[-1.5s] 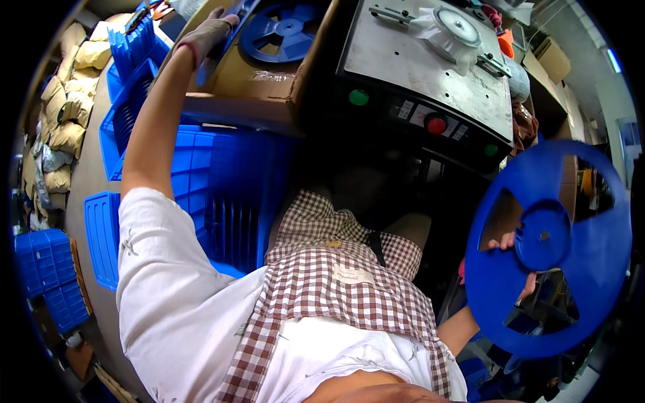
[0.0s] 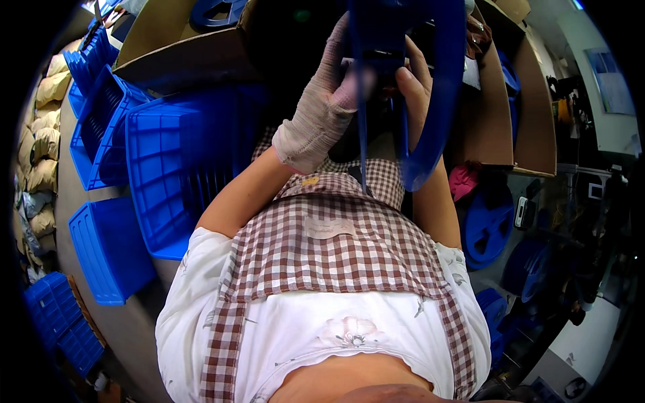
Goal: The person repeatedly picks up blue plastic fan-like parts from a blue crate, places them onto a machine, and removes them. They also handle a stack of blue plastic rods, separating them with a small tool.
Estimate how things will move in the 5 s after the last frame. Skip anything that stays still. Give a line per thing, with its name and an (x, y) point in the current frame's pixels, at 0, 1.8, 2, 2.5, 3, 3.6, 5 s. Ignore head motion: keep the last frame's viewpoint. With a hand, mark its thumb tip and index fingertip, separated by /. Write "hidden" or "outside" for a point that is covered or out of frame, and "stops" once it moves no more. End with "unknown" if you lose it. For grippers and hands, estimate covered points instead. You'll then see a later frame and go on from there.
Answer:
blue plastic reel half: (428, 65) outside outside outside stops
blue plastic reel half: (361, 60) outside outside outside stops
left hand: (356, 80)/(348, 52) outside outside (284, 30)/outside (280, 21)/outside (248, 16)/outside outside
right hand: (399, 68)/(399, 33) outside outside (472, 59)/(487, 54) (477, 58)/(489, 52) (573, 86)/(577, 84) (582, 132)/(600, 138)

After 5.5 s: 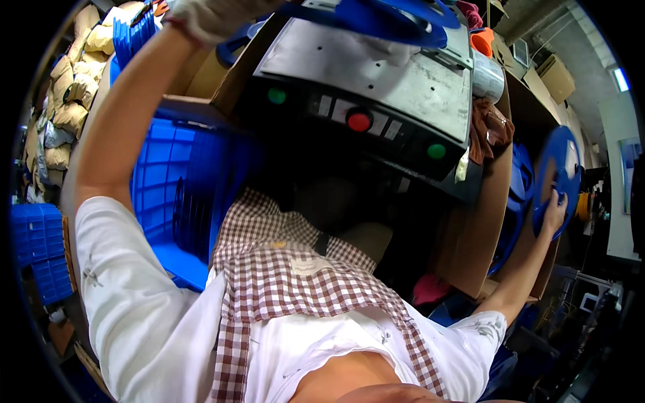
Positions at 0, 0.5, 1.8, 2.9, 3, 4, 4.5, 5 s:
blue plastic reel half: (373, 8) (107, 155) hidden hidden hidden hidden hidden hidden
blue plastic reel half: (368, 23) (105, 162) hidden hidden hidden hidden hidden hidden
blue plastic reel half: (557, 181) (548, 268) (523, 308) (524, 230) (522, 218) (391, 124) (403, 121) (412, 70)
blue plastic reel half: (240, 42) hidden (290, 5) outside outside (351, 127) (348, 127) (412, 89)
left hand: outside (77, 97)/(82, 65) (305, 16)/outside (198, 5)/outside outside (373, 126)/(358, 90) (376, 134)/(363, 92) (359, 42)/(376, 34)
right hand: (555, 189)/(565, 193) (544, 258)/(539, 230) (513, 328)/(509, 300) (518, 263)/(507, 224) (515, 257)/(503, 210) (379, 127)/(382, 98) (384, 131)/(391, 102) (436, 92)/(441, 55)

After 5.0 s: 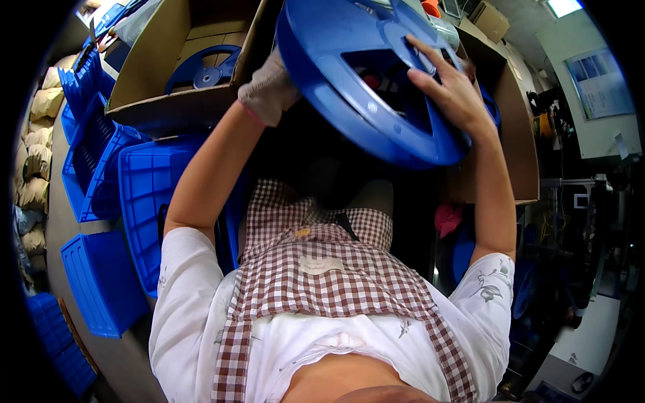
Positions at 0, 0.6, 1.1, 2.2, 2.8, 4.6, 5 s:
blue plastic reel half: (388, 60) (367, 18) (368, 17) (368, 17) (368, 17) hidden (149, 220)
blue plastic reel half: (365, 86) (354, 30) (363, 14) (363, 14) (363, 14) hidden (148, 222)
blue plastic reel half: hidden hidden hidden (495, 90) (524, 92) (475, 166) (495, 211)
left hand: (317, 52)/(337, 36) (295, 10)/outside (286, 74)/(262, 49) (238, 78)/(234, 68) (390, 170)/(402, 105) (203, 33)/(206, 27) (101, 152)/(108, 149)
right hand: (411, 77)/(414, 37) (368, 9)/outside (431, 84)/(446, 76) (473, 94)/(477, 91) (597, 128)/(575, 106) (449, 194)/(457, 176) (486, 229)/(469, 211)

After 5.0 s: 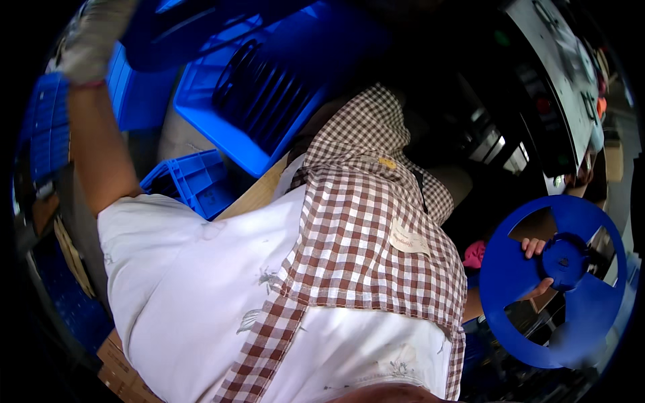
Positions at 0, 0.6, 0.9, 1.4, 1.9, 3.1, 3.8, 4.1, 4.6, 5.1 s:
blue plastic reel half: (212, 15) (179, 53) (179, 53) (179, 53) (179, 53) hidden hidden hidden hidden hidden
blue plastic reel half: (202, 32) (196, 59) (196, 59) (196, 59) (196, 59) hidden hidden hidden hidden hidden
blue plastic reel half: (562, 264) (578, 270) (580, 302) (567, 335) (580, 293) (540, 186) (519, 104) (555, 142) (513, 115) (535, 129)
blue plastic reel half: outside outside outside outside hidden (548, 167) (482, 85) (476, 60) (490, 74) (479, 83)
right hand: (548, 273)/(544, 243) (554, 288)/(556, 249) (553, 328)/(567, 281) (549, 345)/(569, 298) (556, 324)/(577, 264) (548, 187)/(544, 134) (527, 109)/(547, 90) (543, 130)/(547, 105) (517, 109)/(528, 85) (525, 108)/(527, 81)

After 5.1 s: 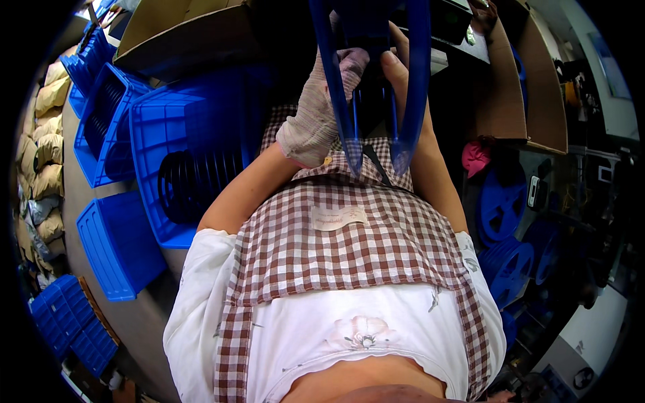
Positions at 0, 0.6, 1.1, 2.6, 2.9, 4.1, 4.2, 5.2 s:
blue plastic reel half: (413, 60) (418, 59) (402, 4) outside stops
blue plastic reel half: (338, 65) (364, 63) (337, 34) outside stops
small stack of blue reel halves: (502, 201) (502, 201) (502, 201) (502, 201) (502, 201) (562, 114) (565, 112) (438, 88)
left hand: (357, 63)/(339, 22) (359, 73)/(334, 28) (384, 59)/(381, 27) (271, 7)/outside outside (317, 105)/(327, 91) (318, 105)/(328, 92) (228, 80)/(289, 68)
right hand: (384, 54)/(382, 22) (385, 60)/(386, 26) (406, 63)/outside (463, 24)/(480, 15) outside (585, 175)/(574, 170) (589, 180)/(577, 175) (534, 152)/(505, 163)

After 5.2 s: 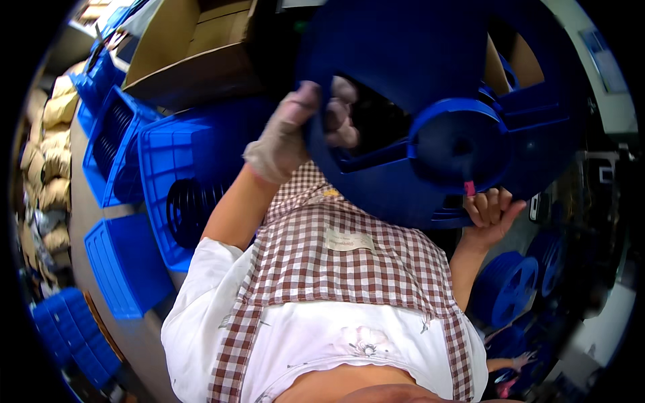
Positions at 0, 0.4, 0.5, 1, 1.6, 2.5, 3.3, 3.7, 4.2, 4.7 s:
small stack of blue reel halves: (459, 136) outside outside hidden hidden hidden hidden hidden hidden (243, 11)
stack of blue reel halves: (507, 288) (507, 288) (507, 288) (507, 288) (577, 256) (579, 256) (584, 235) (573, 162) (485, 134) (490, 127)
right hand: (527, 201)/(501, 208) (476, 169)/(469, 149) (474, 163)/(469, 146) (526, 204)/(534, 204) (521, 237)/(531, 242) (534, 229)/(544, 234) (529, 219)/(541, 224) (574, 214)/(575, 197) (544, 208)/(546, 175) (569, 244)/(577, 201)

